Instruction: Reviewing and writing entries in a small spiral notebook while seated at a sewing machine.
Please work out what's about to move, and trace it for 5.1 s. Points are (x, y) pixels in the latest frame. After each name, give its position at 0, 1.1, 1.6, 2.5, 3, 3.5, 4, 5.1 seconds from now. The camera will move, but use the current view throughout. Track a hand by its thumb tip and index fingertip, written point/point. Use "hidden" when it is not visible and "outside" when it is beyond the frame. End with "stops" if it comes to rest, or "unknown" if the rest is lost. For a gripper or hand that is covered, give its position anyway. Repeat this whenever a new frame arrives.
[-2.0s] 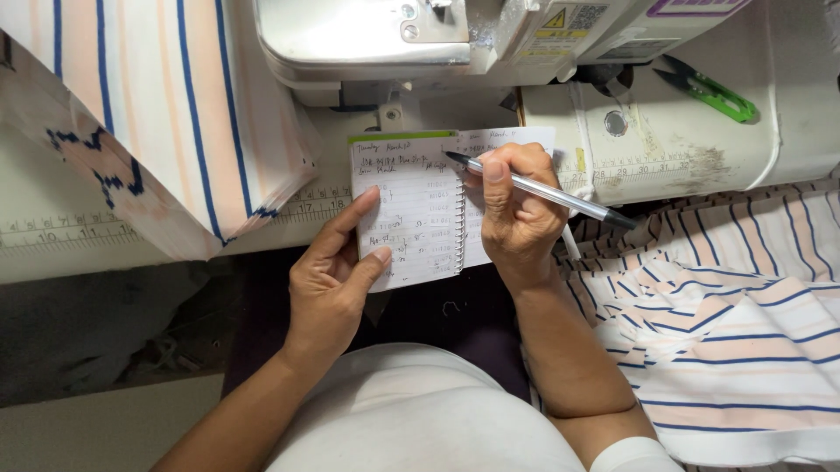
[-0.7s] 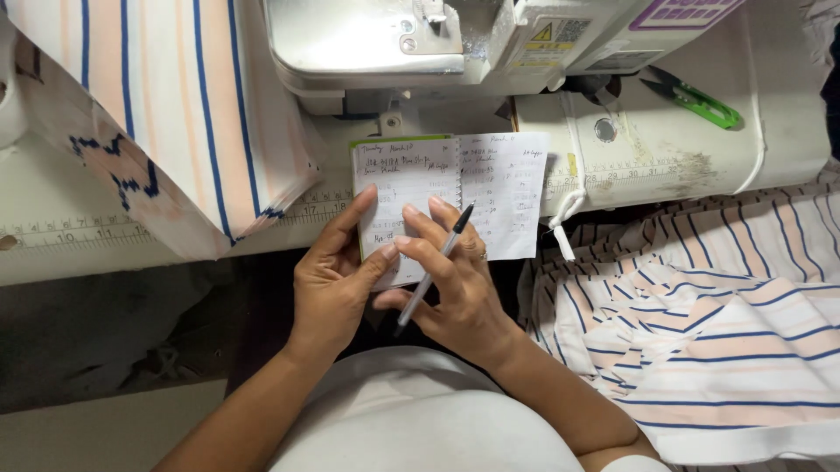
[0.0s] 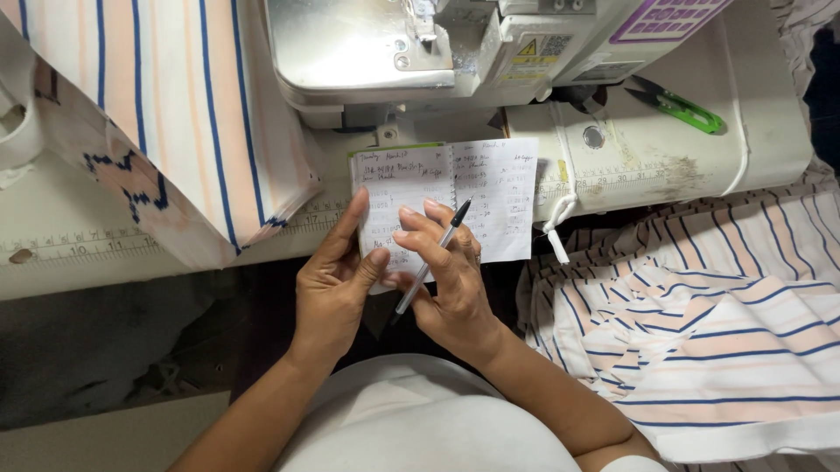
ballpoint pen with black ends: (430, 262) (577, 226) (574, 225) (576, 222) (577, 222) (580, 227) (583, 227) (650, 255)
right hand: (384, 274)/(397, 234) (529, 218)/(566, 194) (530, 215)/(560, 195) (538, 213)/(562, 194) (542, 213)/(563, 194) (547, 216)/(571, 195) (545, 221)/(573, 197) (640, 243)/(608, 209)

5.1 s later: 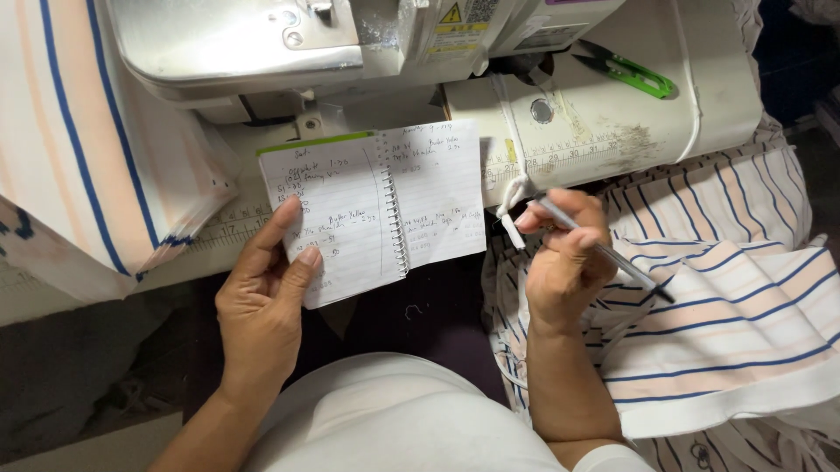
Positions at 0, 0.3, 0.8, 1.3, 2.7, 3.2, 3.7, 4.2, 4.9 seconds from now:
small spiral notebook: (385, 210) (385, 207) (375, 200) stops
ballpoint pen with black ends: (600, 246) (575, 254) (560, 259) (530, 270) (526, 264) (533, 261) (519, 261) stops
left hand: (315, 258)/(290, 206) (314, 257)/(288, 206) (305, 248)/(276, 195) stops
right hand: (588, 235)/(557, 197) (548, 235)/(532, 217) (533, 238)/(510, 230) (490, 244)/(481, 243) (495, 243)/(483, 242) (505, 239)/(492, 237) (490, 241)/(479, 242) (485, 243)/(474, 245) (484, 242)/(473, 247)

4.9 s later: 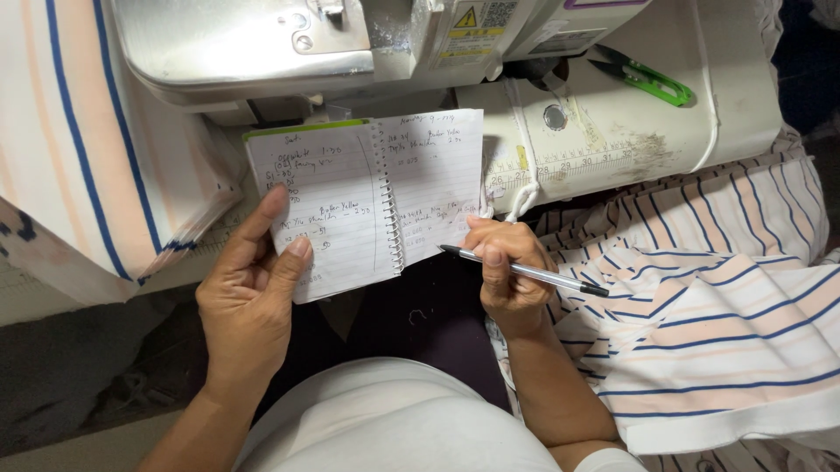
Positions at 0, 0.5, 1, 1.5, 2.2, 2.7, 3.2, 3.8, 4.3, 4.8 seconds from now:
small spiral notebook: (379, 202) (378, 201) (379, 201) (379, 201) (378, 203) (378, 202) (377, 206) (367, 232) stops
ballpoint pen with black ends: (524, 270) (520, 269) (522, 268) (527, 267) (527, 268) (526, 268) (536, 266) (525, 242) stops
left hand: (306, 248)/(277, 196) (304, 246)/(276, 196) (306, 248)/(276, 195) (304, 248)/(277, 195) (306, 249)/(277, 197) (305, 248)/(276, 196) (304, 252)/(278, 198) (293, 277)/(268, 227) stops
right hand: (493, 249)/(482, 253) (489, 247)/(478, 253) (492, 247)/(482, 252) (500, 246)/(486, 248) (499, 246)/(486, 250) (498, 245)/(485, 249) (513, 246)/(494, 248) (498, 226)/(491, 212) (496, 220)/(488, 215) (497, 218)/(487, 214)

